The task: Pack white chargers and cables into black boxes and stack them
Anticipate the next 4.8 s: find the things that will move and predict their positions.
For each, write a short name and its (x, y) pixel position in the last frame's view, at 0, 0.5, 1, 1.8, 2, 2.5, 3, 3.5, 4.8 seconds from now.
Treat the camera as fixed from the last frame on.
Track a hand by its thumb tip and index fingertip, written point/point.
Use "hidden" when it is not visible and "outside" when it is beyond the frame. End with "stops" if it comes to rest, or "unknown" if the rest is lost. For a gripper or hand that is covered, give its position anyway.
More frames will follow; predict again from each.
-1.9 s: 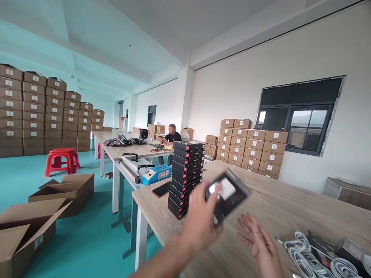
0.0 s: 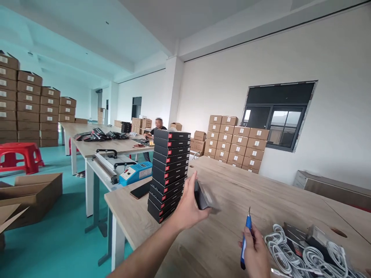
black charger box: (202, 196) (212, 236) (208, 228) (206, 222) (206, 223) (208, 226) (221, 243) (201, 219) (201, 215)
blue utility knife: (246, 238) (225, 248) (225, 248) (226, 249) (226, 251) (228, 249) (206, 253) (245, 239) (227, 277)
left hand: (209, 209)/(196, 172) (221, 264)/(195, 212) (200, 216)/(211, 225) (195, 213)/(208, 218) (194, 213)/(208, 218) (197, 213)/(213, 225) (211, 225)/(223, 241) (202, 224)/(205, 213) (213, 234)/(211, 223)
right hand: (248, 225)/(246, 223) (226, 234)/(224, 229) unknown

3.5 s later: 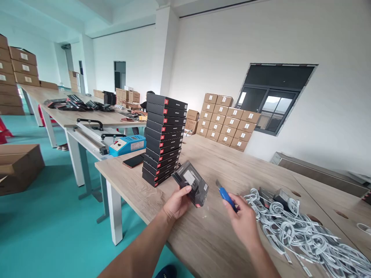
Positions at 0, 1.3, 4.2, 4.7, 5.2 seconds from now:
black charger box: (191, 183) (192, 180) hidden hidden (193, 210)
blue utility knife: (227, 198) (210, 223) (235, 218) stops
left hand: (193, 186)/(195, 179) (202, 194)/(200, 186) unknown
right hand: (225, 201)/(225, 197) (205, 206)/(205, 212) outside unknown

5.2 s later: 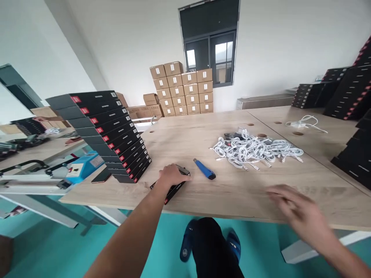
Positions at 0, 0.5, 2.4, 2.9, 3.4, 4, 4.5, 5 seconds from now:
black charger box: (174, 184) (132, 198) (149, 188) (144, 185) stops
clear tray with white charger: hidden hidden (173, 170) (181, 173) (170, 175) (174, 174) (173, 175) (182, 179)
coiled white cable: hidden hidden hidden (177, 183) (173, 183) (182, 181) (192, 162) hidden
left hand: (192, 177)/(178, 169) (155, 205)/(150, 179) (168, 191)/(159, 168) (165, 161)/(182, 170) (173, 174)/(174, 169) (174, 177)/(175, 169) (175, 178)/(175, 168) (176, 178)/(181, 172)
right hand: (256, 192)/(248, 187) (153, 198)/(144, 192) (178, 162)/(182, 162) (187, 152)/(187, 155) (178, 180)/(180, 185) (182, 180)/(176, 174) (187, 160)/(188, 160) (185, 162)/(185, 158)

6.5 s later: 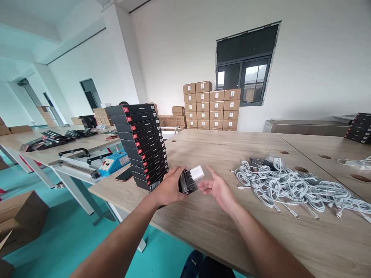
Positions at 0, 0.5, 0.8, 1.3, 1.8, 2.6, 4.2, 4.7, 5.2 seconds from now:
black charger box: (181, 183) (194, 177) (201, 192) (200, 190) (199, 194) (201, 196) (132, 101) stops
black charger box: (272, 161) (272, 161) (272, 161) (272, 161) (272, 161) (272, 161) (272, 161) (272, 161) (246, 147)
clear tray with white charger: (197, 175) (208, 165) (200, 172) (199, 189) (196, 192) (195, 194) hidden hidden hidden
left hand: (187, 197)/(187, 166) (206, 193)/(194, 155) (202, 191)/(183, 165) (194, 180)/(190, 173) (192, 179)/(192, 172) (190, 181)/(195, 179) (134, 100)/(125, 82) (188, 201)/(192, 185) (189, 204)/(192, 187)
right hand: (212, 170)/(206, 166) (210, 177)/(209, 173) (216, 168)/(210, 167) (212, 178)/(212, 175) (208, 178)/(206, 175) (209, 183)/(206, 181) unknown

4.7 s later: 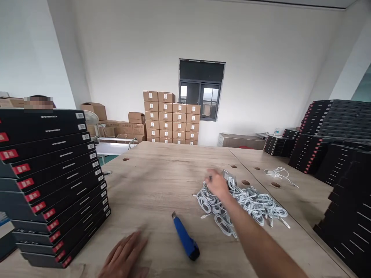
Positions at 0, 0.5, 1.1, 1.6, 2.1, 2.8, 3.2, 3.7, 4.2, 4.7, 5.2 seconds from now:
blue utility knife: (185, 236) (185, 236) (185, 236) (185, 236) (177, 218) (141, 260) (133, 272) (136, 273) (141, 253) (131, 273) (116, 277)
black charger box: (230, 181) (209, 171) (167, 240) (140, 236) (131, 243) (123, 251) (116, 248) (117, 249) (125, 251) (130, 270) (135, 271)
coiled white cable: hidden hidden (185, 243) (211, 227) hidden hidden hidden hidden hidden hidden hidden
left hand: (140, 266)/(148, 239) (142, 273)/(147, 242) (140, 234)/(144, 217) (125, 262)/(129, 248) (111, 257)/(123, 248) (93, 253)/(128, 247) (91, 251)/(119, 242) (93, 252)/(120, 244) (99, 250)/(129, 248) (107, 258)/(132, 269) (112, 256)/(133, 269)
right hand: (207, 179)/(206, 172) (214, 184)/(212, 168) (190, 245)/(167, 218) (211, 231)/(208, 226) (177, 220)/(173, 222) (140, 267)/(142, 258) (138, 277)/(137, 265) (139, 277)/(138, 267) (144, 260)/(147, 243) outside/(135, 258) outside/(121, 259)

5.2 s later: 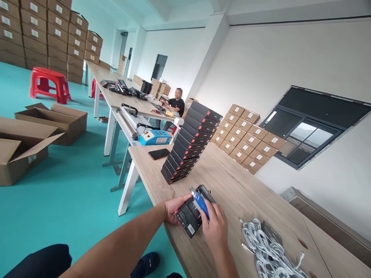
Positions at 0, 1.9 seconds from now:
blue utility knife: (201, 203) (222, 215)
black charger box: (194, 211) (188, 194)
left hand: (194, 192)/(199, 208) (187, 189)/(193, 189)
right hand: (201, 209)/(202, 198) (219, 218)/(222, 218)

